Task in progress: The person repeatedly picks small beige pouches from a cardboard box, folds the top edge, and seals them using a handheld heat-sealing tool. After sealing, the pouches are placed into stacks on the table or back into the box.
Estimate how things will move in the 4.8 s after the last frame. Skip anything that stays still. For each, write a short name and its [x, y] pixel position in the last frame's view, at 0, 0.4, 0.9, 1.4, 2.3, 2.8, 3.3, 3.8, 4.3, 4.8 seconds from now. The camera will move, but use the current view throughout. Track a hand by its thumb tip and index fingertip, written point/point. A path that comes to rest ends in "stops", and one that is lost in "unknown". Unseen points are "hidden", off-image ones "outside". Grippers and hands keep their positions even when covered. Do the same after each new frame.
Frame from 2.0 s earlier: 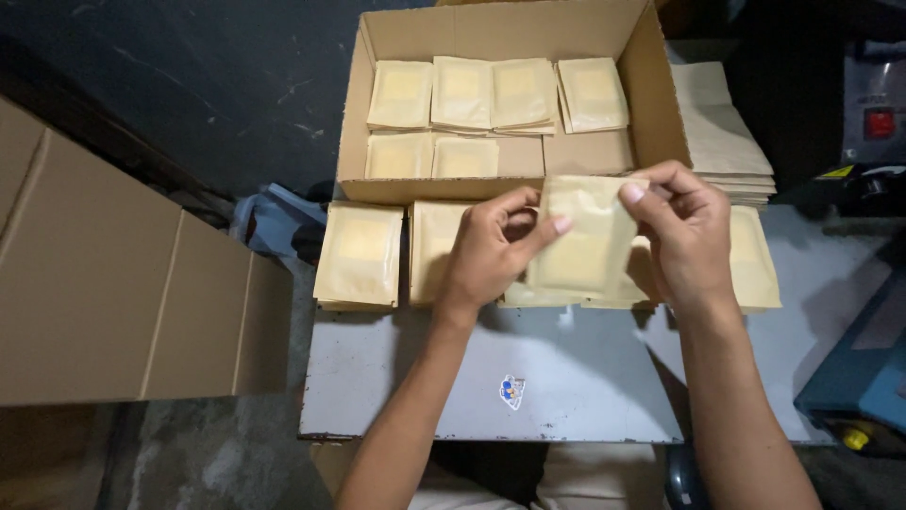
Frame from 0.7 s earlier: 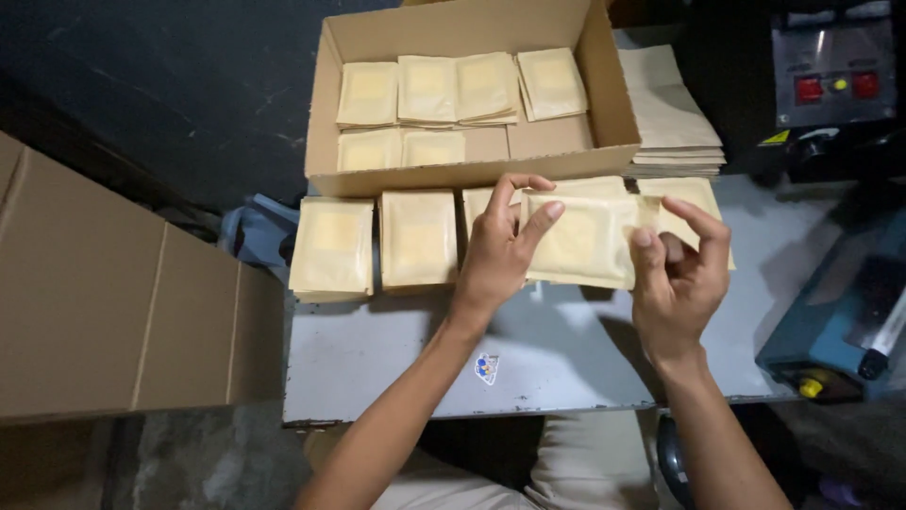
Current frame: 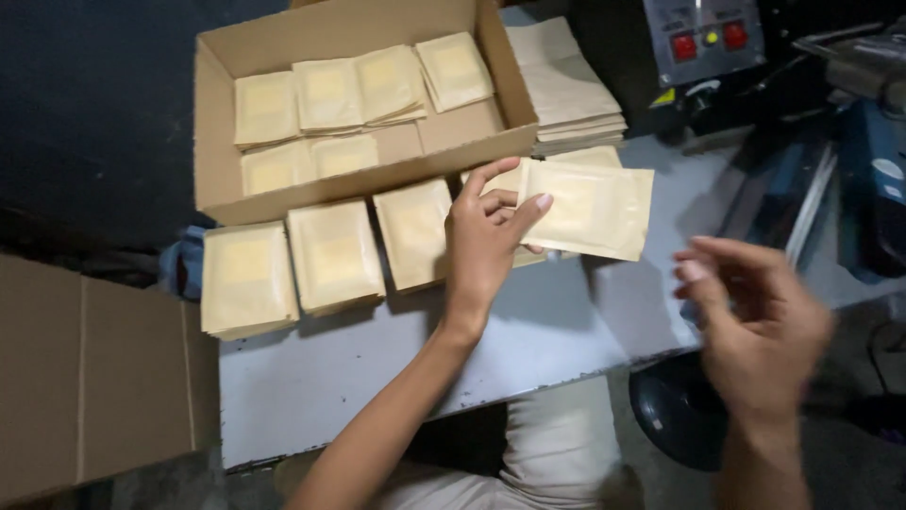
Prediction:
small beige pouch: [585, 208] [702, 224] [759, 221] [767, 212] [764, 204] stops
blue heat sealer with black-handled lever: [878, 177] [878, 177] [895, 190] [871, 198] [861, 193] stops
left hand: [548, 198]/[522, 164] [672, 199]/[649, 169] [743, 197]/[714, 168] [752, 189]/[723, 161] [736, 200]/[727, 165] [731, 217]/[726, 188] [723, 222]/[720, 196] stops
right hand: [690, 263]/[706, 244] outside [904, 257]/[899, 254] [848, 285]/[846, 280] [837, 284]/[837, 281] stops

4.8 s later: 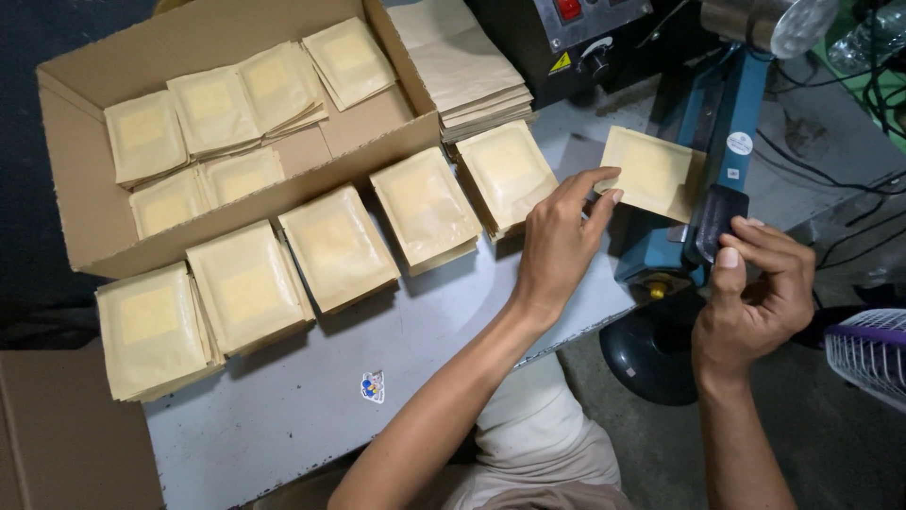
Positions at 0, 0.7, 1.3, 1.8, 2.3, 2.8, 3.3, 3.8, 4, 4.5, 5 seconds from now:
small beige pouch: [654, 173] [653, 174] [653, 174] [653, 175] [653, 175] [654, 191] [650, 193] [665, 184] [667, 174] [667, 174] [660, 177]
blue heat sealer with black-handled lever: [738, 154] [737, 155] [736, 155] [738, 155] [736, 157] [754, 147] [780, 129] [760, 147] [750, 157] stops
left hand: [618, 197]/[617, 169] [619, 198]/[616, 172] [621, 199]/[616, 172] [624, 206]/[618, 175] [618, 208]/[618, 174] [628, 201]/[627, 188] [618, 156]/[616, 141] [647, 147]/[631, 117] [654, 144]/[636, 107] [636, 151]/[625, 115] [611, 188]/[612, 138]
right hand: [731, 247]/[732, 238] [732, 245]/[733, 239] [734, 246]/[734, 237] [735, 248]/[735, 238] [734, 247]/[732, 239] [771, 235]/[770, 229] [829, 200]/[823, 190] [771, 229]/[769, 229] [747, 245]/[747, 244] [743, 248]/[746, 246] [736, 250]/[737, 245]

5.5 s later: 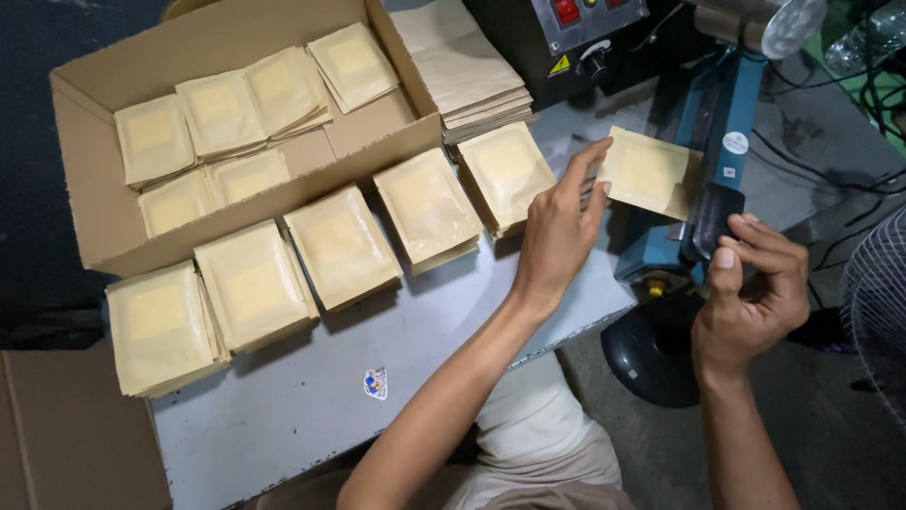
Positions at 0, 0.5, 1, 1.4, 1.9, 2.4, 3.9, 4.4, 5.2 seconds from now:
small beige pouch: [651, 173] [648, 176] [648, 177] [648, 177] [646, 178] [646, 179] [647, 181] [643, 184] [639, 187]
blue heat sealer with black-handled lever: [732, 154] [731, 156] [731, 159] [732, 160] [730, 160] [730, 161] [728, 164] [723, 169] [719, 173]
left hand: [608, 190]/[606, 138] [615, 200]/[611, 148] [617, 205]/[612, 149] [617, 205]/[611, 151] [615, 207]/[612, 153] [616, 206]/[611, 155] [616, 210]/[613, 157] [613, 213]/[611, 160] [619, 227]/[613, 165]

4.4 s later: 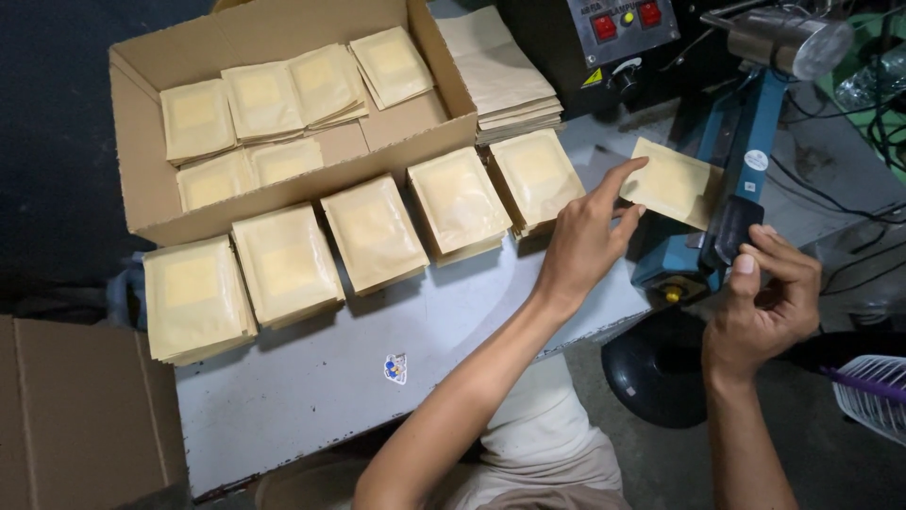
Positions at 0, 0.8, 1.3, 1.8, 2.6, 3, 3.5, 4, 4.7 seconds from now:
small beige pouch: [672, 184] [669, 186] [653, 185] [534, 214] [364, 195] [391, 204] [378, 213] [371, 215] [359, 218]
blue heat sealer with black-handled lever: [752, 171] [750, 172] [761, 164] [642, 212] stops
left hand: [641, 211]/[643, 160] [647, 224]/[646, 164] [601, 213]/[630, 182] [473, 248]/[477, 241] [320, 171]/[341, 218] [345, 152]/[371, 192] [336, 166]/[354, 182] [324, 174]/[342, 183] [306, 168]/[326, 179]
right hand: [749, 257]/[753, 249] [750, 255]/[755, 248] [772, 252]/[777, 245] [726, 255]/[757, 256] [354, 140]/[371, 147] [407, 126]/[411, 169] [386, 147]/[391, 174] [389, 148]/[391, 174] [382, 189]/[380, 183]

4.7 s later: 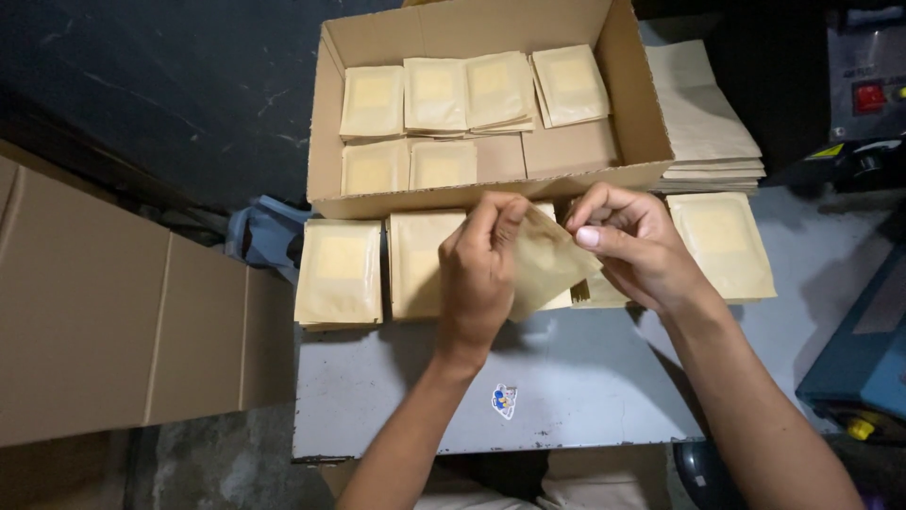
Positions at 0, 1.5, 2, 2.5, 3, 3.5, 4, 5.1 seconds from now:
small beige pouch: [545, 262] [553, 250] [546, 264] [542, 249] [526, 237] [583, 155] [572, 147] [540, 244]
left hand: [518, 203]/[526, 215] [506, 208]/[521, 223] [547, 214]/[558, 205] [526, 205]/[529, 214] [489, 192]/[502, 204] [560, 223]/[558, 233] [534, 211]/[541, 207] [497, 209]/[506, 252]
right hand: [575, 237]/[571, 227] [612, 185]/[572, 188] [582, 222]/[584, 224] [581, 205]/[586, 209] [532, 242]/[544, 241] [608, 178]/[586, 185] [585, 202]/[573, 194] [558, 222]/[582, 258]

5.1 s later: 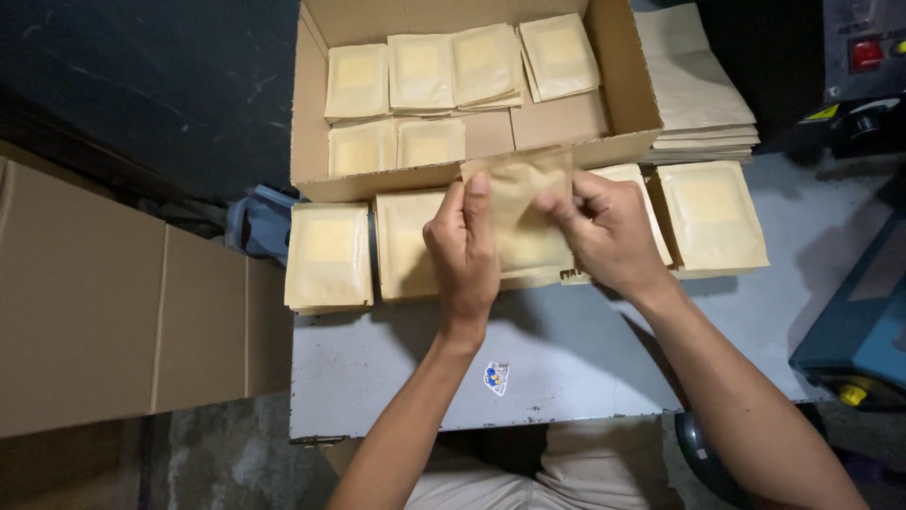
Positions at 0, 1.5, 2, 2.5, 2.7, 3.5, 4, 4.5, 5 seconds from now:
small beige pouch: [520, 217] [555, 195] [557, 235] [564, 214] [600, 185] [544, 121] [587, 132] [626, 110] [579, 160]
left hand: [474, 182]/[486, 226] [528, 196]/[506, 167] [522, 197]/[533, 211] [518, 199]/[526, 227] [565, 214]/[551, 239] [499, 188]/[502, 174] [553, 205]/[549, 196] [449, 166]/[445, 154] [325, 210]/[313, 194]
right hand: [537, 193]/[564, 230] [587, 162]/[586, 162] [573, 172]/[577, 202] [584, 161]/[591, 186] [627, 133]/[629, 149] [572, 173]/[562, 149] [611, 146]/[608, 152] [646, 119]/[683, 64] [587, 151]/[598, 120]

